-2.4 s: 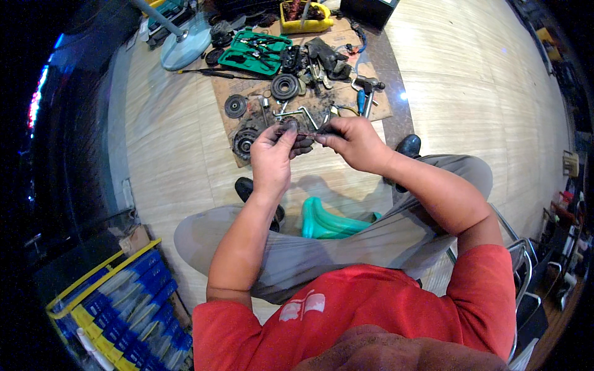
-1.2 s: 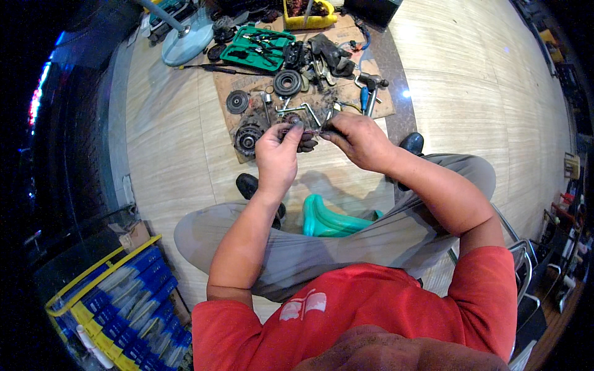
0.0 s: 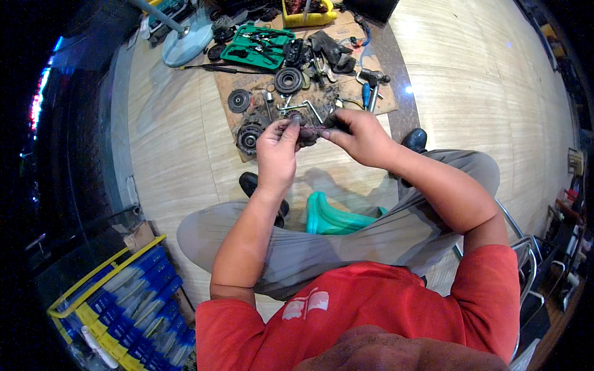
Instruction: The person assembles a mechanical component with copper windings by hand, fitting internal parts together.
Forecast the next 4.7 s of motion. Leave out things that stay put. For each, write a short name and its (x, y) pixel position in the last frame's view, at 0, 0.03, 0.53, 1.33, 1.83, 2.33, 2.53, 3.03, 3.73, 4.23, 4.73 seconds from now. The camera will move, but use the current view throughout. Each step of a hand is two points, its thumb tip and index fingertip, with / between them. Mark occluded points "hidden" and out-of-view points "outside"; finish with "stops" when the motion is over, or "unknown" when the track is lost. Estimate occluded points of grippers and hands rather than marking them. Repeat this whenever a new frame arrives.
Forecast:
right hand: (326, 137)/(332, 131) (325, 136)/(332, 132) (324, 134)/(326, 130) (327, 136)/(335, 133) (334, 148)/(332, 141) (329, 147)/(328, 140) (327, 141)/(328, 133) (326, 141)/(331, 132) (329, 136)/(336, 134) (328, 141)/(333, 138) (332, 148)/(332, 142)

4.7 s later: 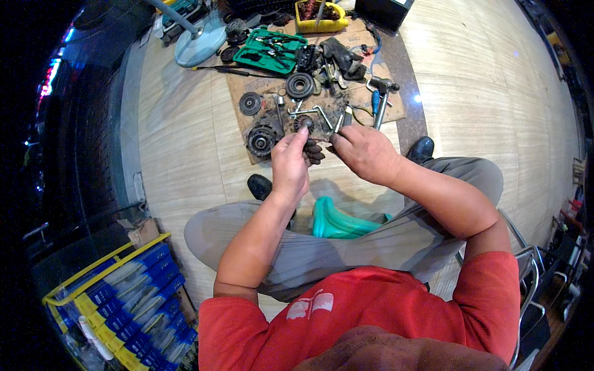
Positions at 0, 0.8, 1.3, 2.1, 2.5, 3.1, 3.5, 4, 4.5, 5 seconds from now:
left hand: (300, 129)/(310, 135) (298, 126)/(308, 126) (293, 123)/(305, 124) (309, 131)/(319, 131) (311, 129)/(321, 130) (313, 131)/(323, 133) (297, 123)/(309, 129) (310, 129)/(322, 130) (308, 126)/(319, 129) (302, 123)/(314, 124)
right hand: (342, 151)/(342, 146) (331, 149)/(338, 141) (333, 146)/(338, 134) (335, 152)/(341, 146) (335, 153)/(340, 146) (334, 151)/(344, 147) (336, 143)/(345, 136) (334, 143)/(346, 141) stops

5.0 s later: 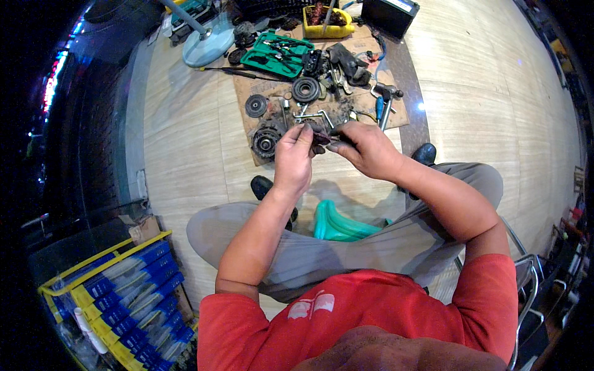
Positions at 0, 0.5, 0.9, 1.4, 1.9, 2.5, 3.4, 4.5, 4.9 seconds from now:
left hand: (308, 125)/(319, 127) (299, 122)/(311, 122) (297, 123)/(309, 125) (303, 124)/(314, 127) (313, 128)/(321, 132) (313, 132)/(320, 132) (309, 127)/(319, 130) (317, 129)/(324, 131) (319, 132)/(326, 134)

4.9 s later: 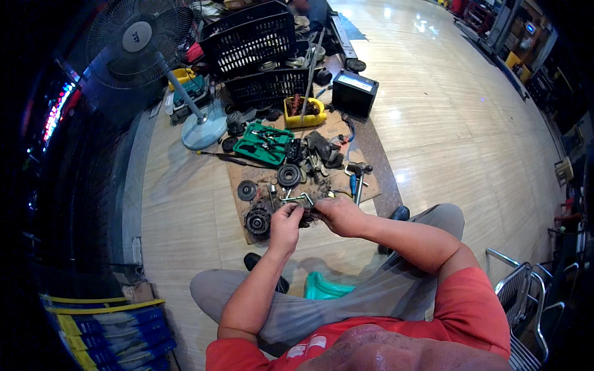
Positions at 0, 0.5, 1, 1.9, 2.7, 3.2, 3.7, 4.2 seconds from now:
thin reddish copper wire piece: (309, 210) (310, 210) (307, 208) (310, 207) (307, 205) (309, 194) (286, 187) hidden
left hand: (300, 206)/(306, 207) (303, 207)/(307, 209) (298, 202)/(305, 204) (302, 201)/(306, 206) (292, 196)/(298, 199) (295, 190)/(301, 195) (266, 187)/(266, 180) (208, 198)/(211, 187)
right hand: (317, 216)/(320, 212) (318, 217)/(320, 212) (317, 215)/(322, 210) (318, 214)/(322, 211) (320, 214)/(325, 209) (322, 203)/(327, 202) (314, 200)/(317, 200) (316, 184)/(321, 187)

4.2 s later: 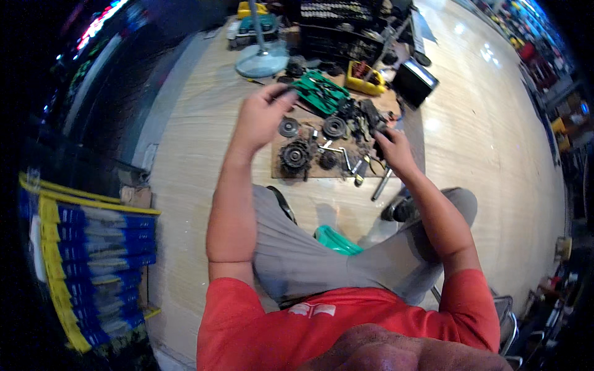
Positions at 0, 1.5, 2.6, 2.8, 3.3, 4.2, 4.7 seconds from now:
round stator with copper windings: (328, 160) (328, 160) (328, 160) (328, 160) (327, 162) (342, 115) (380, 129)
left hand: (294, 96)/(296, 90) (286, 126)/(285, 110) (295, 120)/(290, 111) (293, 122)/(289, 114) (296, 129)/(290, 119) (318, 117)/(311, 113) (345, 139)/(358, 146)
right hand: (375, 135)/(377, 141) (349, 106)/(353, 110) (343, 190)/(345, 191) (337, 178)/(345, 175) (328, 170)/(336, 152) (345, 136)/(351, 115) (364, 145)/(377, 124)

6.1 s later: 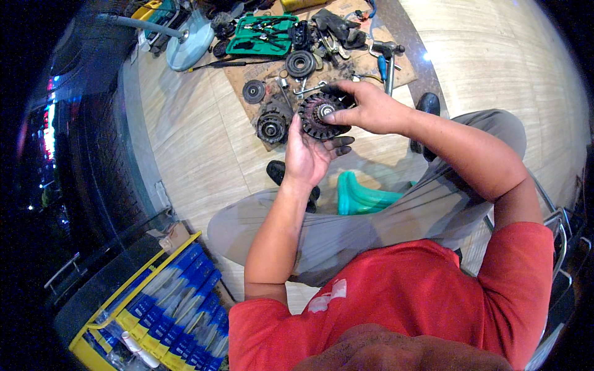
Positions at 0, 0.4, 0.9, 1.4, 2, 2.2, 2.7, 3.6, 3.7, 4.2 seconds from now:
round stator with copper windings: (324, 115) (342, 110) (341, 110) (341, 118) (345, 117) (345, 117) (342, 118) (338, 111) (339, 111) (346, 113)
left hand: (295, 116)/(330, 108) (304, 113)/(335, 105) (298, 113)/(334, 104) (298, 115)/(337, 108) (298, 114)/(341, 110) (297, 114)/(342, 109) (300, 115)/(337, 106) (310, 115)/(337, 109) (312, 116)/(339, 111) (316, 118)/(332, 126)
right hand: (330, 120)/(327, 96) (344, 126)/(339, 89) (348, 122)/(337, 89) (341, 107)/(340, 106) (342, 96)/(339, 104) (344, 97)/(339, 105) (343, 118)/(338, 102) (343, 117)/(336, 89) (341, 115)/(336, 89) (347, 93)/(338, 99)

